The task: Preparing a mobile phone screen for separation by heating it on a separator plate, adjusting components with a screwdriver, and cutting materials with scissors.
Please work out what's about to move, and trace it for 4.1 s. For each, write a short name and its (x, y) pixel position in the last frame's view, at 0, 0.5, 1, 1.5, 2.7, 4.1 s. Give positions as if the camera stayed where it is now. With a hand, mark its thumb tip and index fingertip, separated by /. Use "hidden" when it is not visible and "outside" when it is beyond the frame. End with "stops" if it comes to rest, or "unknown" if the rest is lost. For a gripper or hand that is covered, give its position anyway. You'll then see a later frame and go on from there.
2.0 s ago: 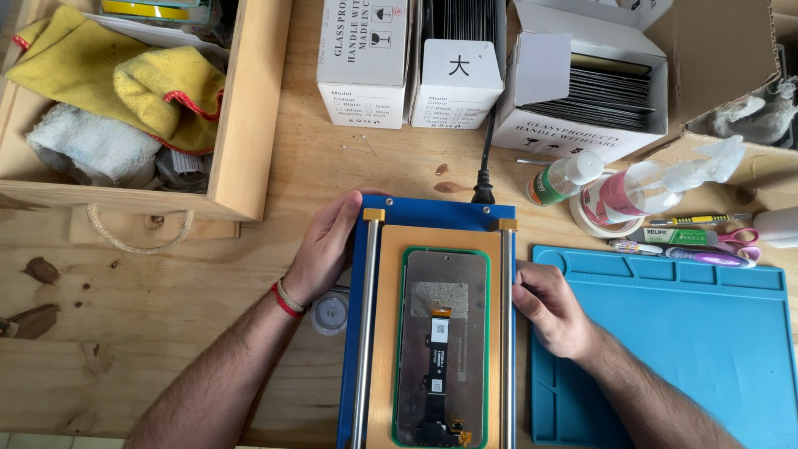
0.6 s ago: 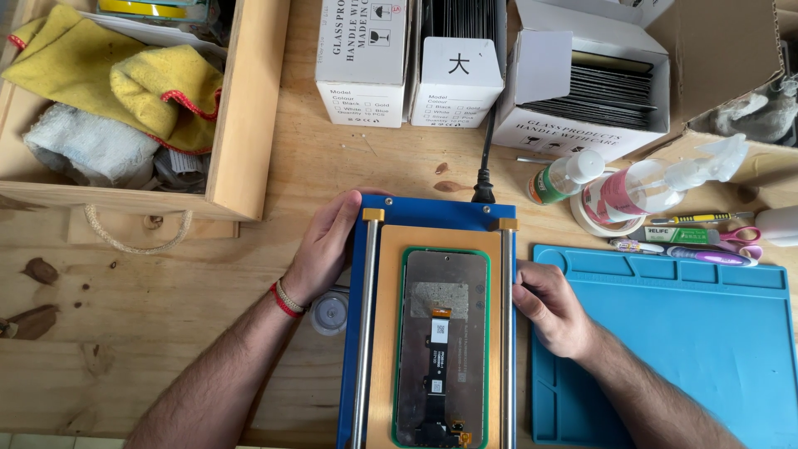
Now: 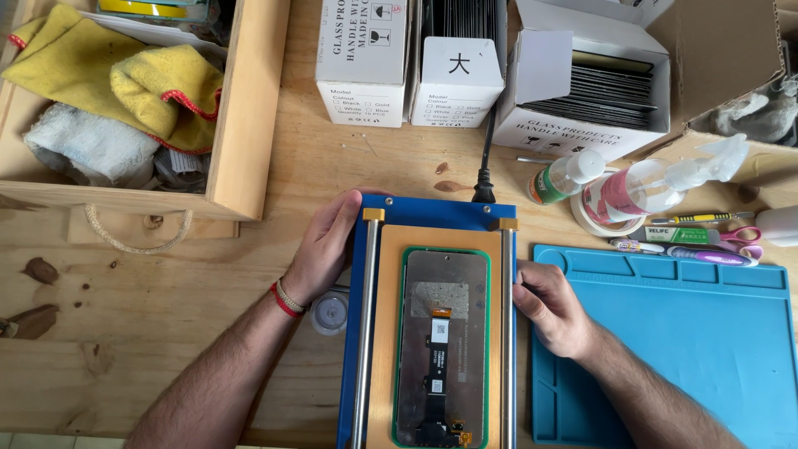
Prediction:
left hand: (354, 192)/(390, 192) (354, 191)/(390, 193) (354, 191)/(390, 193) (355, 191)/(389, 193) (329, 280)/(319, 262) (306, 409)/(305, 417)
right hand: (515, 280)/(522, 306) (515, 281)/(522, 308) (516, 280)/(523, 308) (516, 279)/(522, 307) (517, 280)/(528, 309) outside/(233, 330)

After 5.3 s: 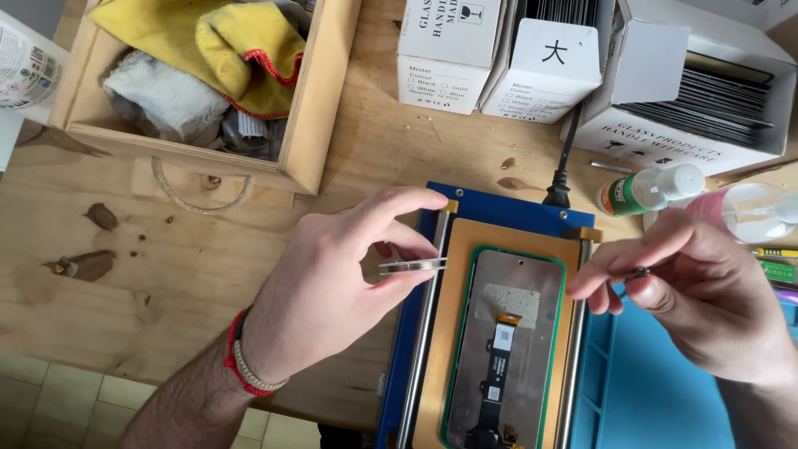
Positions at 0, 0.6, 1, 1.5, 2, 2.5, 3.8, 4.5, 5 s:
small clear wire spool: (411, 266) (427, 327) (477, 349) (578, 363) (589, 363) (599, 359) (598, 401) outside (506, 427)
short silver metal rod handle: (630, 274) (576, 280) (565, 281) (591, 283) hidden hidden hidden hidden hidden
tiny metal screw: (642, 271) (596, 263) (607, 287) (632, 296) hidden hidden hidden hidden hidden
left hand: (433, 270)/(439, 210) (455, 335)/(434, 277) (512, 375)/(476, 320) (629, 386)/(619, 356) (636, 375)/(607, 364) (648, 384)/(651, 316) (662, 439)/(626, 411) outside/(626, 438) (538, 396)/(531, 405)
right hand: (637, 287)/(626, 279) (594, 293)/(558, 268) (593, 315)/(556, 273) (617, 344)/(618, 280) (651, 360)/(640, 317) (728, 358)/(696, 345) outside/(760, 341) outside/(769, 323) outside/(770, 336)

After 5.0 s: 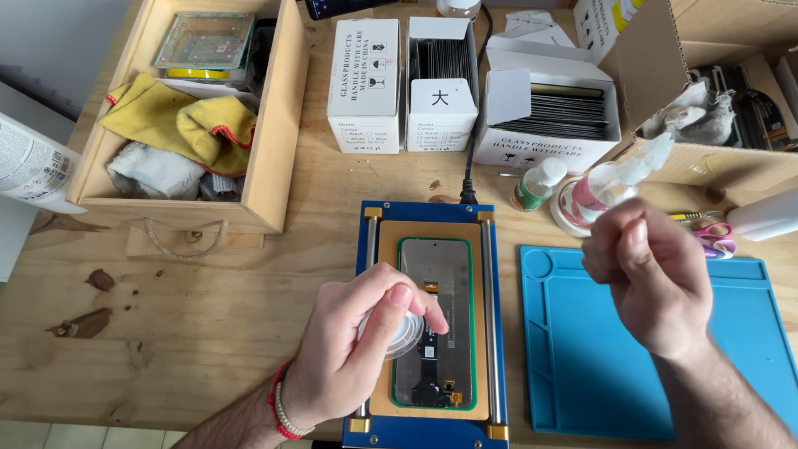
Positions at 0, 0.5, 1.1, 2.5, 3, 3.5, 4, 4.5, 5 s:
small clear wire spool: (397, 332) (392, 317) (442, 353) (310, 319) stops
short silver metal rod handle: hidden hidden (584, 322) (644, 306) (639, 301) (634, 294) (627, 285) (634, 281) (636, 280)
yellow and black metal pry tool: (683, 216) (683, 216) (683, 216) (683, 216) (683, 216) (666, 208) outside (767, 261) (770, 266)
left hand: (400, 291)/(417, 317) (404, 284)/(420, 315) (471, 317)/(469, 355) (281, 310)/(247, 278) unknown
right hand: (626, 226)/(600, 255) (600, 289)/(581, 274) (595, 325)/(577, 313) (655, 309)/(656, 300) unknown

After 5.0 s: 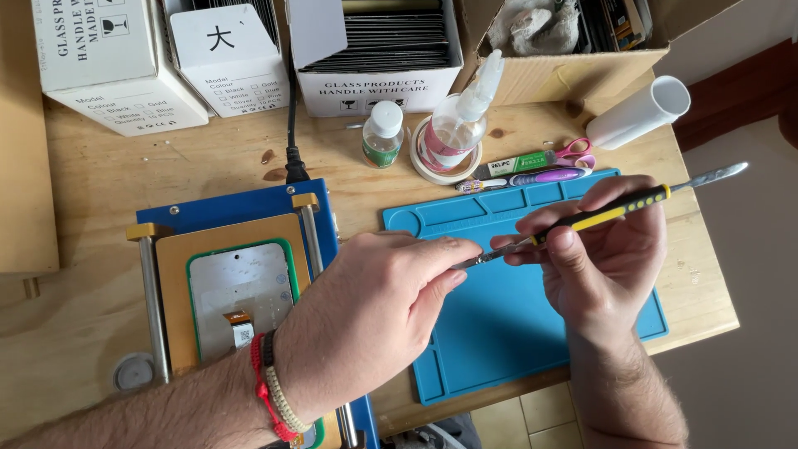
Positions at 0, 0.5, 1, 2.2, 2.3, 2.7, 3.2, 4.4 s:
short silver metal rod handle: (466, 263) (486, 251) (475, 240) (464, 244) (466, 247) (470, 257) (478, 243) (479, 264)
yellow and black metal pry tool: (603, 215) (611, 208) (666, 177) (567, 226) (569, 219) (561, 293) (570, 290) (507, 224)
tiny metal screw: (481, 258) (494, 249) (485, 239) hidden hidden hidden hidden hidden
left hand: (461, 272)/(481, 264) (443, 270)/(467, 282) (464, 255)/(451, 274) (452, 244)/(437, 262) (463, 233)/(444, 255) (424, 260)/(447, 278) (446, 237)/(433, 267) (486, 273)/(483, 269)
right hand: (558, 234)/(587, 208) (562, 232)/(560, 220) (601, 210)/(591, 208) (481, 241)/(484, 234) (483, 239)/(485, 234) (489, 255)/(483, 250) (495, 246)/(497, 243) (486, 246)/(496, 243)

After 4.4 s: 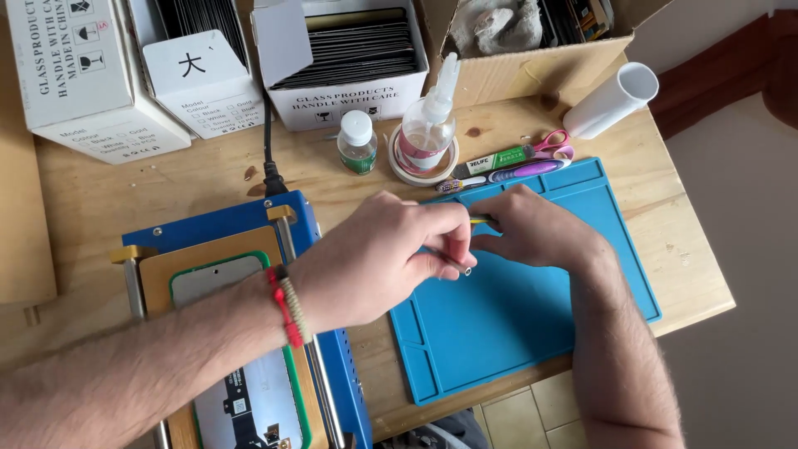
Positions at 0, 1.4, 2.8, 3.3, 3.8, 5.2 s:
small clear wire spool: (132, 388) (132, 388) (132, 388) (132, 388) (119, 392) (474, 300)
short silver metal rod handle: (451, 262) (439, 252) hidden hidden (60, 420) (378, 232)
yellow and black metal pry tool: (486, 221) (532, 252) (495, 205) (489, 210) stops
left hand: (460, 270)/(455, 266) (439, 259)/(424, 258) unknown
right hand: (471, 244)/(481, 240) (462, 243)/(463, 240) (508, 210)/(497, 204) unknown

